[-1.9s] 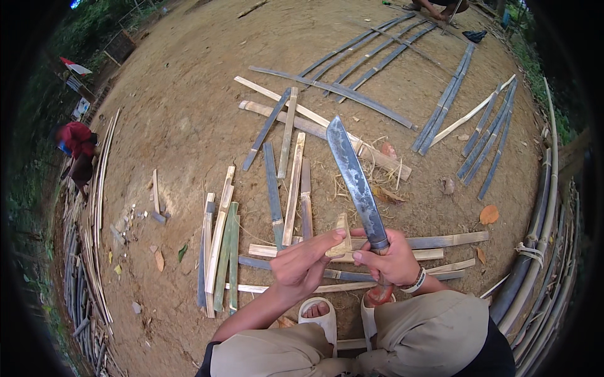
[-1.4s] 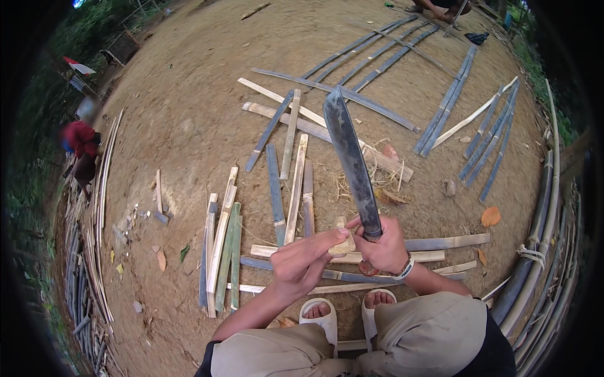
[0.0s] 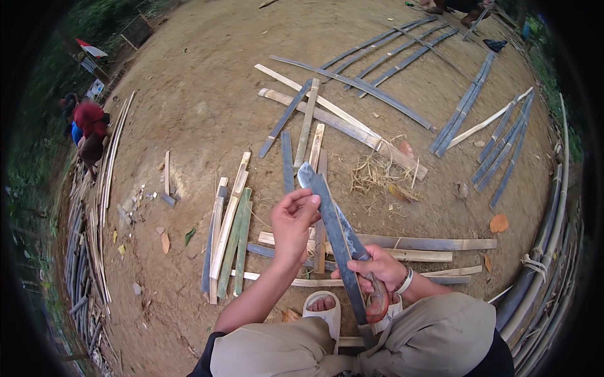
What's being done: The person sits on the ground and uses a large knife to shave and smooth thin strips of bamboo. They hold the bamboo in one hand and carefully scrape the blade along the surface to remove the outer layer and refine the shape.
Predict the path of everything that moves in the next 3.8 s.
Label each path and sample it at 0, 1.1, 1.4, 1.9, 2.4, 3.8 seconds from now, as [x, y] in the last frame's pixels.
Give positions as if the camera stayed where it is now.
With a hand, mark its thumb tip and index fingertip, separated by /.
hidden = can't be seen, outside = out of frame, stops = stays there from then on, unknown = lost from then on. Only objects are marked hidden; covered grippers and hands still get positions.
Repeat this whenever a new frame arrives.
large knife: [349, 238] [338, 258] [348, 236] [346, 238] [368, 202] [371, 210]
pale bamboo strip with dark back: [338, 245] [343, 234] [342, 238] [343, 236] [344, 233] [325, 250]
left hand: [313, 196]/[311, 193] [331, 272]/[339, 278] [331, 277]/[337, 285] [332, 278]/[336, 285] [333, 277]/[336, 285] [310, 290]/[315, 289]
right hand: [350, 262]/[342, 262] [368, 270]/[373, 261] [376, 250]/[379, 243] [374, 249]/[375, 240] [390, 223]/[389, 217] [391, 227]/[393, 221]

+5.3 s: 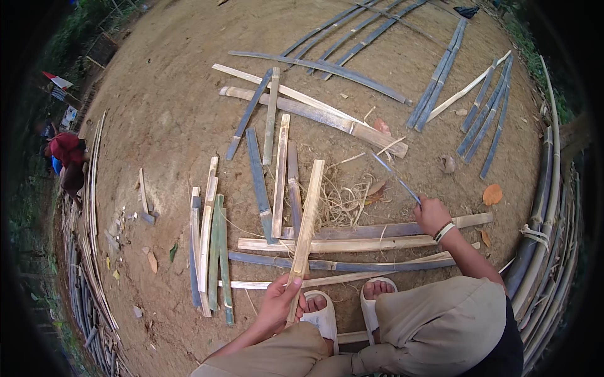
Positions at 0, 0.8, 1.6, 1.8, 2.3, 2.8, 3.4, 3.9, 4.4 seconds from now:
large knife: [403, 185] [352, 197] [354, 193] [347, 204] [348, 213] [349, 200] [360, 183] [347, 202] [354, 183]
pale bamboo strip with dark back: [306, 233] [307, 242] [304, 240] [303, 240] [303, 241] [303, 239] [302, 242] [302, 244] [297, 245]
left hand: [297, 278]/[308, 279] [296, 276]/[307, 281] [287, 274]/[303, 279] [285, 274]/[302, 278] [284, 273]/[301, 278] [284, 271]/[301, 275] [285, 273]/[301, 277] [284, 272]/[295, 285] [278, 273]/[295, 281]
right hand: [417, 206]/[421, 206] [381, 211]/[383, 204] [380, 208]/[382, 200] [376, 214]/[377, 206] [378, 219]/[378, 209] [378, 208]/[379, 199] [384, 196]/[387, 190] [376, 210]/[377, 203] [378, 197]/[382, 192]

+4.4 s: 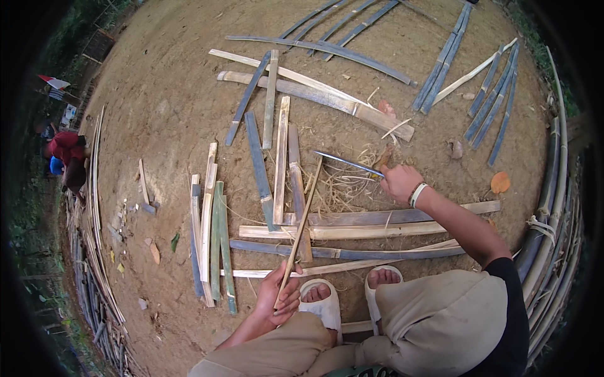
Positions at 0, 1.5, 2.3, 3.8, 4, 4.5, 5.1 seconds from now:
large knife: [359, 167] [394, 189] [424, 208] [413, 205] [413, 204] [391, 201] [375, 202]
pale bamboo strip with dark back: [299, 232] [245, 226] [275, 193] [290, 181] stops
pale bamboo strip with brown streaks: [280, 159] [280, 159] [280, 159] [260, 168] [257, 170] [294, 252] [303, 246]
left hand: [280, 262]/[298, 270] [264, 292]/[258, 283] [296, 245]/[288, 240] [274, 203]/[278, 207] [274, 204]/[278, 208] [281, 293]/[283, 291] [274, 293]/[279, 302]
right hand: [384, 181]/[388, 176] [400, 213]/[404, 215] [424, 232]/[422, 231] [410, 238]/[411, 231] [411, 238]/[411, 230] [403, 225]/[408, 218] [396, 228]/[401, 222]

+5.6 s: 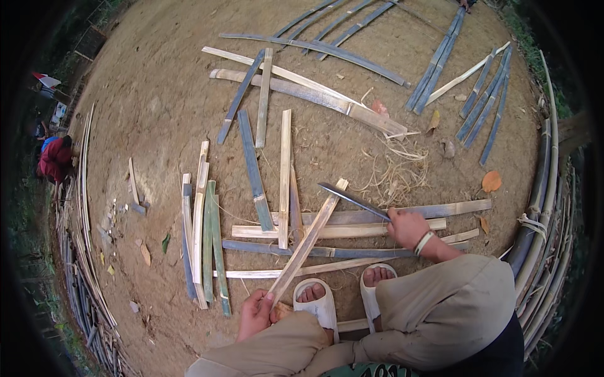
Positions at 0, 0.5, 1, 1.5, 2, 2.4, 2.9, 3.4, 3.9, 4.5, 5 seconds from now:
large knife: [363, 205] [369, 205] [368, 201] [330, 270] [331, 243] [363, 189] [378, 198] [368, 212] [366, 217] [361, 220] [360, 222]
pale bamboo strip with brown streaks: [308, 242] [309, 242] [310, 248] [311, 246] [305, 253] [308, 212] [273, 181] [270, 185] [285, 201] [281, 203] [279, 203]
left hand: [272, 296]/[276, 303] [272, 296]/[274, 303] [276, 297]/[279, 309] [276, 296]/[279, 308] [272, 296]/[286, 296] [297, 294]/[290, 279] [278, 231]/[277, 235] [263, 221]/[271, 239] [281, 229]/[305, 243] [263, 225]/[298, 241] [257, 225]/[294, 241]
right hand: [389, 227]/[394, 219] [390, 227]/[395, 220] [389, 230]/[395, 222] [370, 273]/[373, 261] [365, 260]/[370, 251] [377, 226]/[377, 232] [387, 233]/[383, 235] [379, 242]/[375, 246] [378, 246]/[374, 250] [374, 250]/[371, 254] [373, 251]/[370, 255]

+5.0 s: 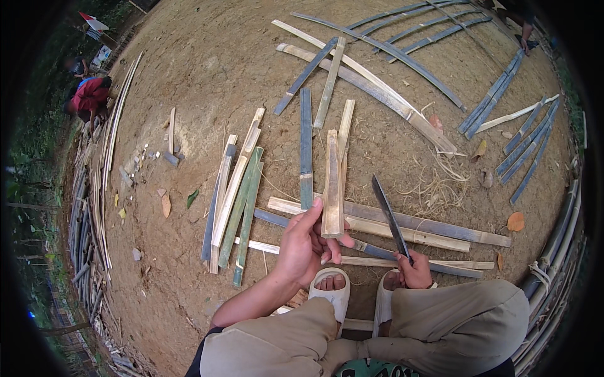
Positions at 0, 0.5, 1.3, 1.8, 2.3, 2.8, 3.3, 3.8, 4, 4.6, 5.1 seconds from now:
large knife: [394, 224] [394, 224] [395, 225] [395, 227] [394, 226] [393, 225] [406, 208] [382, 223] [355, 244] [357, 227] [358, 229]
pale bamboo strip with brown streaks: [332, 184] [330, 183] [332, 158] [326, 150] stops
green bamboo strip: [246, 224] [246, 224] [246, 224] [250, 214] [248, 213] [255, 230] [316, 192] [366, 202] [369, 201] [372, 211] [375, 209]
left hand: [313, 198]/[344, 223] [309, 199]/[340, 222] [312, 201]/[319, 210] [249, 252]/[232, 249] [246, 261]/[245, 258] [250, 266]/[266, 265] [288, 252]/[320, 242] [345, 248]/[359, 245] [348, 256]/[353, 258] [357, 263]/[356, 266] [360, 268]/[360, 269]

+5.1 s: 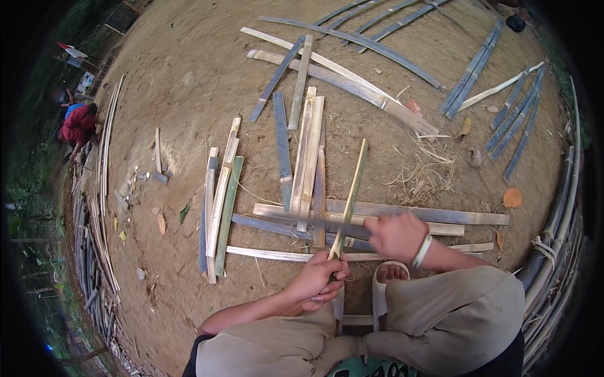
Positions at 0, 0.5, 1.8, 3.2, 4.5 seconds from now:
large knife: [340, 226] [330, 233] [371, 179] [364, 198] [354, 198]
green bamboo strip: [350, 205] [350, 200] [349, 198] [326, 220] [341, 198]
left hand: [344, 266]/[344, 266] [343, 260]/[343, 265] [340, 258]/[342, 257] [330, 236]/[339, 241] [312, 246]/[320, 252]
right hand: [376, 238]/[378, 228] [378, 239]/[379, 228] [402, 193]/[400, 185] [391, 225]/[392, 218] [390, 201]/[389, 193]

